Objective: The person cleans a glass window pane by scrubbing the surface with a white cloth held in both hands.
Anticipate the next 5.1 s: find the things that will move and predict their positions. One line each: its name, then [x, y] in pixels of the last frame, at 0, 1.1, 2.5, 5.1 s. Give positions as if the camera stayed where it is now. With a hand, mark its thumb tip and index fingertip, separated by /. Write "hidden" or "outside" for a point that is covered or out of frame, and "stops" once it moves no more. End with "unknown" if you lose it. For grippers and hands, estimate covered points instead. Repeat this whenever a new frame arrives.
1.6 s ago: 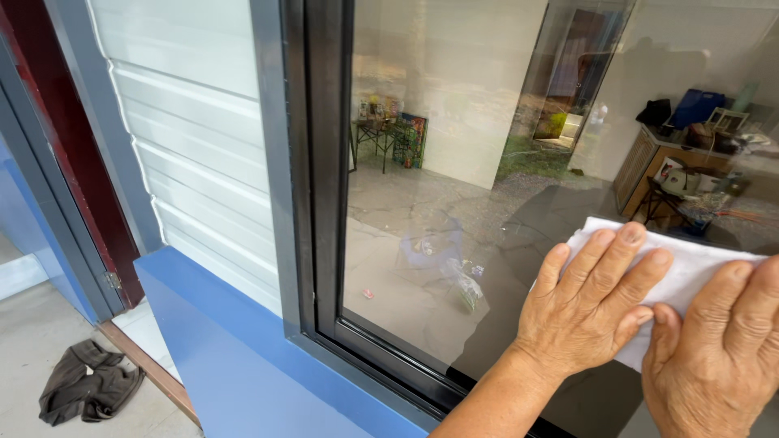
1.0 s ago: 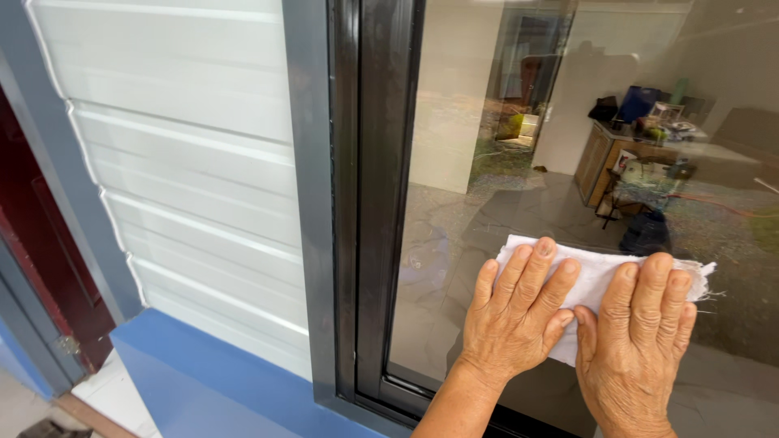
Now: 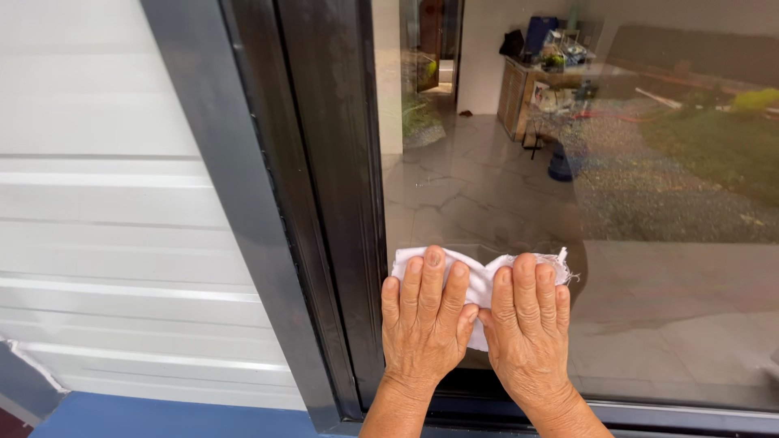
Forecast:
white cloth: [480, 292] [612, 322] outside [689, 370]
left hand: [472, 312]/[459, 270] [607, 345]/[595, 300] outside [678, 376]/[688, 349]
right hand: [481, 316]/[506, 275] [616, 341]/[650, 306] outside [676, 394]/[702, 346]

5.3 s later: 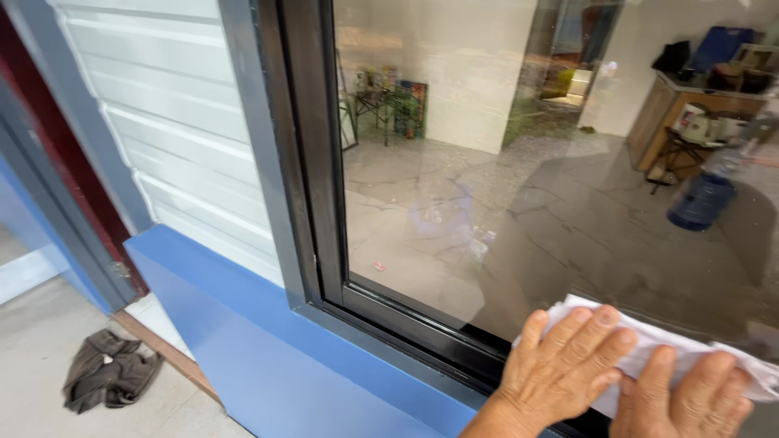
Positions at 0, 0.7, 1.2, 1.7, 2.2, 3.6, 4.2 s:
white cloth: [640, 360] [485, 317] [441, 309] [418, 303] [428, 306] [419, 301] [419, 295]
left hand: [620, 374]/[627, 333] [470, 329]/[466, 293] [463, 315]/[455, 298] [402, 318]/[407, 273] [422, 305]/[414, 272] [404, 316]/[405, 275] [406, 259]/[389, 279]
right hand: [620, 381]/[671, 346] [474, 333]/[503, 309] [394, 307]/[456, 299] [430, 307]/[445, 307] [438, 319]/[450, 300] [413, 331]/[440, 300] [432, 300]/[446, 319]

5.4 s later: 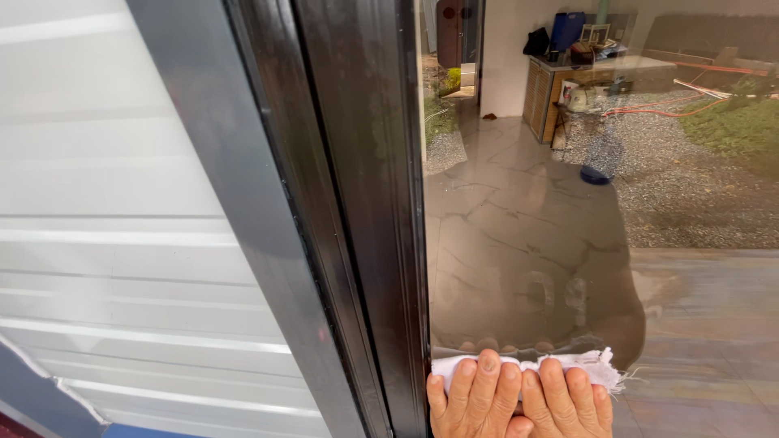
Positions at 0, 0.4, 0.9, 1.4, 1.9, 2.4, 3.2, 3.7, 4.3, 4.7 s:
white cloth: [523, 383] [561, 378] [726, 374] outside outside outside outside outside outside [630, 232]
left hand: [524, 429]/[510, 369] [559, 414]/[552, 363] [754, 435]/[750, 367] outside outside outside outside outside [735, 288]/outside [606, 261]/[609, 193]
right hand: [524, 432]/[529, 373] [556, 415]/[566, 369] [718, 423]/[740, 365] outside outside outside outside outside outside [628, 250]/[653, 186]

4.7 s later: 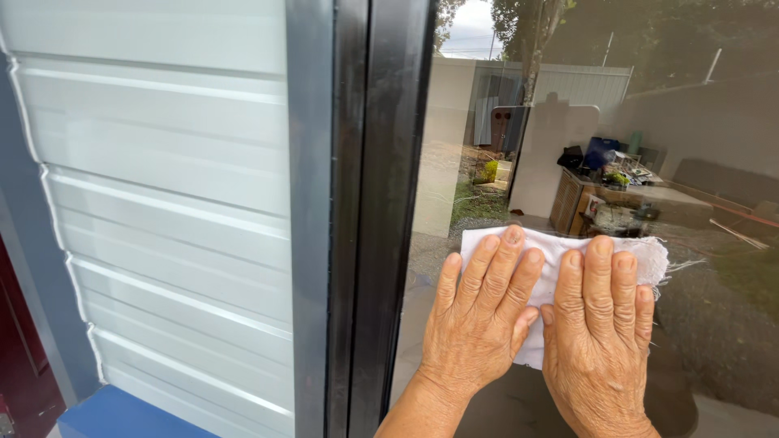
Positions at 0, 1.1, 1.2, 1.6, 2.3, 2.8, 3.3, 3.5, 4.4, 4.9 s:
white cloth: [551, 286] [495, 248] [494, 248] [487, 246] [500, 259] [494, 252] [502, 231] [497, 220] [652, 256] [769, 292]
left hand: [533, 306]/[535, 251] [452, 235]/[460, 223] [456, 248]/[446, 220] [505, 317]/[484, 228] [480, 290]/[474, 224] [502, 280]/[474, 202] [518, 261]/[480, 183] [516, 239]/[480, 160] [691, 287]/[636, 191] outside/[766, 244]
right hand: [553, 303]/[572, 257] [498, 263]/[483, 230] [486, 255]/[471, 227] [494, 254]/[490, 222] [506, 291]/[519, 233] [501, 281]/[505, 228] [495, 261]/[506, 209] [511, 245]/[504, 193] [673, 288]/[696, 223] outside

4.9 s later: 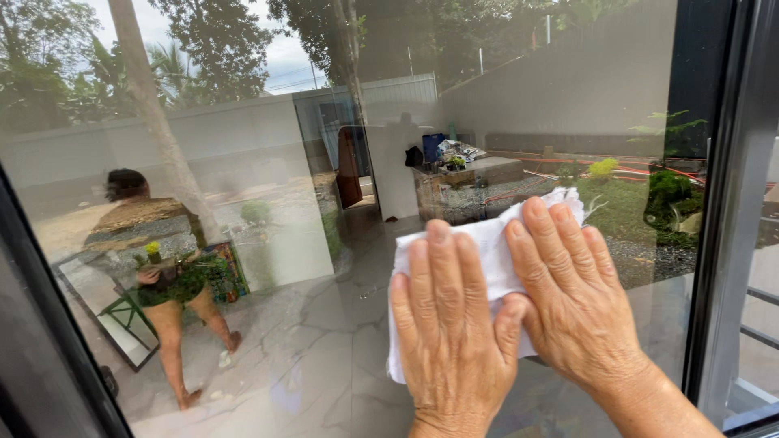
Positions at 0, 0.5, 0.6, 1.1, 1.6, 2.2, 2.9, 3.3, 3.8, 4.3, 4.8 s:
white cloth: [489, 277] [593, 234] [603, 227] [640, 204] [635, 211] [626, 193] [613, 172] [545, 177] [359, 192] [295, 203] [281, 207]
left hand: [520, 303]/[465, 240] [645, 264]/[616, 197] [657, 255]/[622, 187] [693, 231]/[646, 157] [635, 229]/[653, 164] [630, 214]/[642, 144] [596, 190]/[612, 116] [534, 194]/[525, 124] [355, 216]/[310, 145] [295, 224]/[228, 146] [232, 150]/[221, 145]
right hand: [512, 302]/[516, 227] [619, 255]/[615, 184] [629, 247]/[625, 177] [663, 214]/[668, 152] [660, 205]/[672, 150] [650, 184]/[659, 121] [629, 166]/[644, 94] [555, 171]/[564, 94] [363, 184]/[356, 100] [326, 186]/[278, 108] [290, 213]/[235, 136]

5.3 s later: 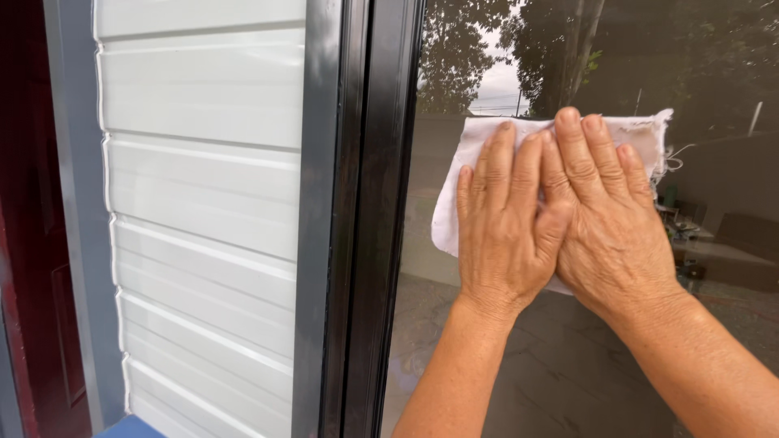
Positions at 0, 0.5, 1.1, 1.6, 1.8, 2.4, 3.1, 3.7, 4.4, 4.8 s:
white cloth: [548, 197] [518, 176] [492, 170] [496, 172] [503, 180] [673, 202] outside outside outside outside
left hand: [560, 202]/[536, 138] [509, 177]/[472, 122] [490, 183]/[459, 128] [498, 190]/[474, 133] [506, 193]/[484, 135] [715, 224]/[658, 144] outside outside outside outside
right hand: [552, 197]/[543, 133] [520, 176]/[507, 114] [492, 167]/[486, 110] [497, 171]/[498, 115] [505, 177]/[512, 121] [677, 200]/[704, 135] outside outside outside outside

